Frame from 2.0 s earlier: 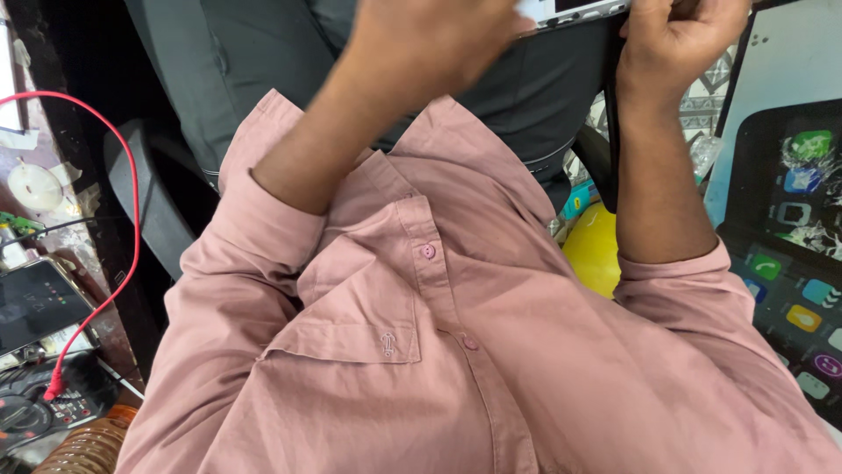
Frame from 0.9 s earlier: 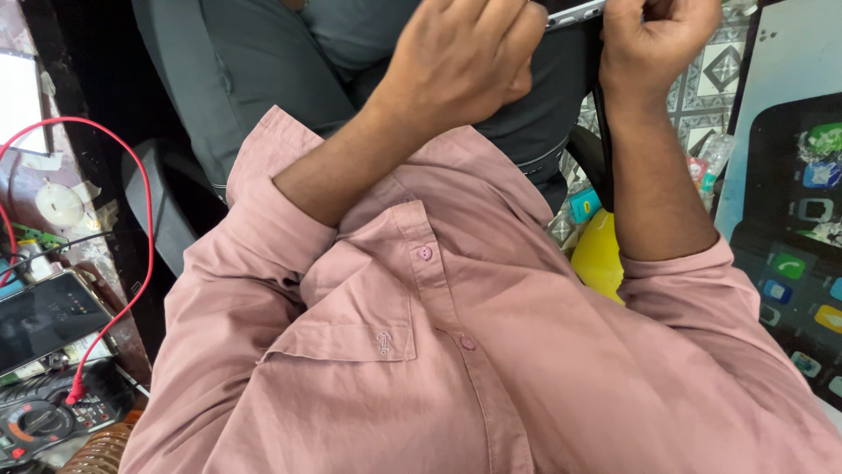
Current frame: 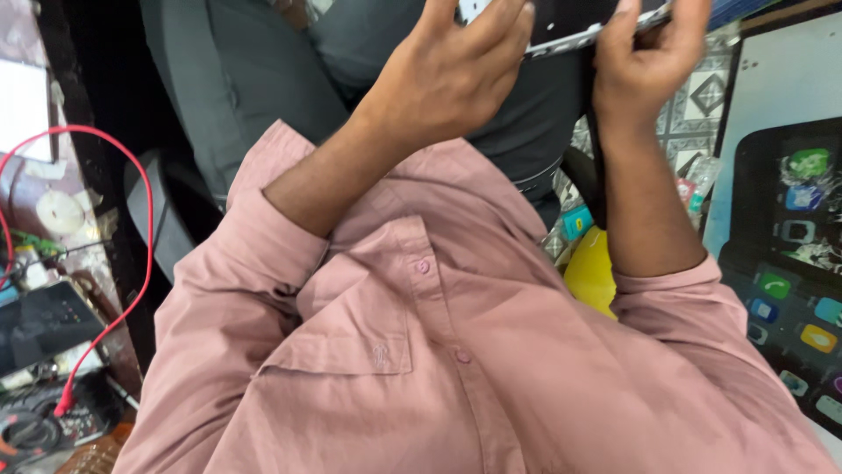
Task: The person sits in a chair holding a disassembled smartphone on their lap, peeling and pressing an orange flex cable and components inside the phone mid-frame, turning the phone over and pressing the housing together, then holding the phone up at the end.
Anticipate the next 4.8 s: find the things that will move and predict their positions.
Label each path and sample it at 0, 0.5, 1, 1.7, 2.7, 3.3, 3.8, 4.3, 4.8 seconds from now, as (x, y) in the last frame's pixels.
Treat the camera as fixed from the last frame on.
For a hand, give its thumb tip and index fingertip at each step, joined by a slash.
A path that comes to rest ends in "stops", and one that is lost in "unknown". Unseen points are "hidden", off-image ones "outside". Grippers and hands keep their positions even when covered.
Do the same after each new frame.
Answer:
disassembled smartphone mid-frame: (559, 18) outside (565, 11) (557, 20) (552, 32) (571, 33) (561, 41) (542, 53) (565, 32)
left hand: (485, 70)/(495, 38) (495, 66)/(501, 40) (493, 59)/(496, 47) (493, 57)/(495, 56) (492, 76)/(502, 46) (510, 59)/(503, 41) (497, 101)/(497, 64) (478, 147)/(452, 144) (475, 144)/(477, 123)
right hand: outside (704, 1)/outside (698, 4)/outside (695, 14)/(641, 17) (699, 14)/(665, 5) (719, 4)/(653, 7) unknown

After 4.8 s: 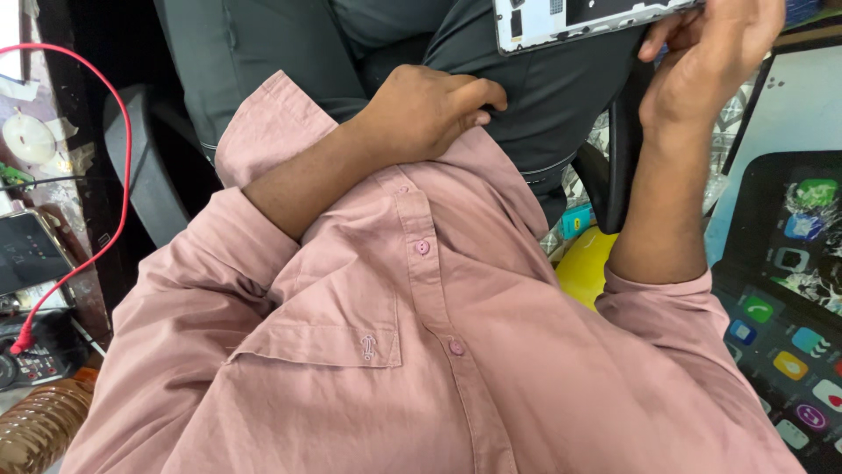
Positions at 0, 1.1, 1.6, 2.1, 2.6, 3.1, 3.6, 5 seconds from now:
disassembled smartphone mid-frame: (599, 13) outside outside (355, 37) (317, 77) (391, 142) (397, 171) (396, 183)
left hand: (489, 123)/(495, 101) outside unknown
right hand: outside (579, 84)/(664, 17) (538, 89)/(618, 8) (505, 94)/(533, 25) (553, 52)/outside (581, 43)/(586, 9) (565, 45)/(590, 1) (711, 6)/outside

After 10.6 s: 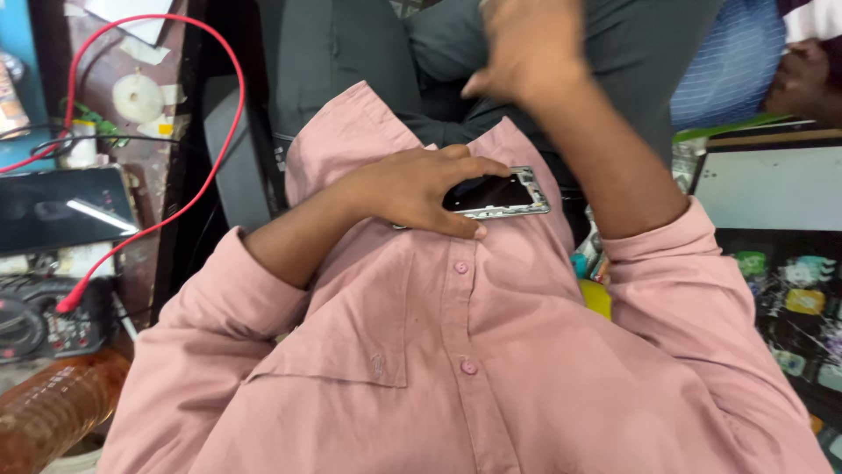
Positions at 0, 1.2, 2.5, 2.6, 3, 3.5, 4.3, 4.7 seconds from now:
disassembled smartphone mid-frame: (476, 198) (438, 117) stops
left hand: (475, 240)/(505, 171) (449, 147)/(445, 77) (438, 152)/(443, 89) (437, 153)/(441, 90) (437, 156)/(441, 92) (435, 157)/(439, 94) (429, 156)/(438, 95) (428, 150)/(436, 88)

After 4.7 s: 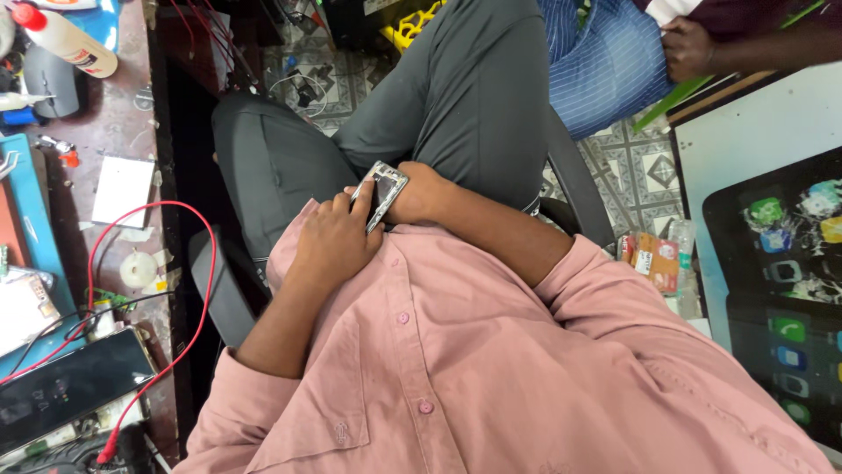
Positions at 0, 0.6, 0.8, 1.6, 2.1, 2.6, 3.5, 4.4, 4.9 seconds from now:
disassembled smartphone mid-frame: (374, 199) (374, 200) (372, 200) (374, 200) (328, 166) (324, 178) (350, 184) (354, 178) (342, 179)
left hand: (378, 227)/(365, 178) (378, 228)/(364, 180) (378, 227)/(364, 179) (377, 227)/(365, 177) (311, 162)/(344, 140) (248, 165)/(341, 138) (266, 177)/(373, 160) (353, 180)/(360, 158) (372, 199)/(333, 150)
right hand: (370, 211)/(359, 199) (369, 213)/(363, 204) (368, 212)/(364, 205) (370, 214)/(366, 206) (371, 217)/(378, 201) (383, 215)/(375, 202) (390, 120)/(364, 108) (366, 131)/(354, 115) (386, 116)/(364, 129)

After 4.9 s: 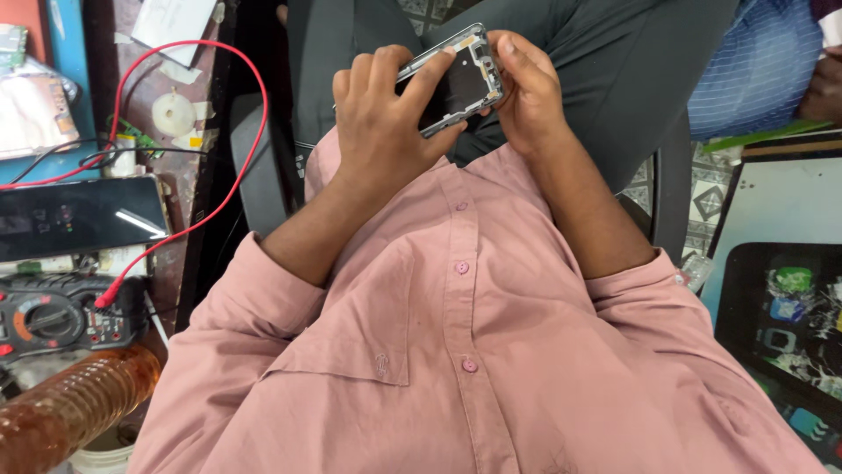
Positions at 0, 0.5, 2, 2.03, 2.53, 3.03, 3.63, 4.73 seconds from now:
disassembled smartphone mid-frame: (434, 90) (423, 94) (430, 101) (430, 100) (441, 78) (471, 78) (431, 103) (450, 45)
left hand: (458, 126)/(448, 51) (448, 117)/(447, 57) (432, 150)/(435, 66) (431, 149)/(434, 64) (448, 132)/(452, 48) (499, 137)/(527, 121) outside (441, 28)/(405, 3)
right hand: (510, 33)/(476, 39) (470, 49)/(461, 55) (437, 38)/(435, 26) (436, 37)/(435, 25) (464, 24)/(461, 13) (459, 33)/(473, 18) (442, 62)/(458, 47) (470, 11)/outside

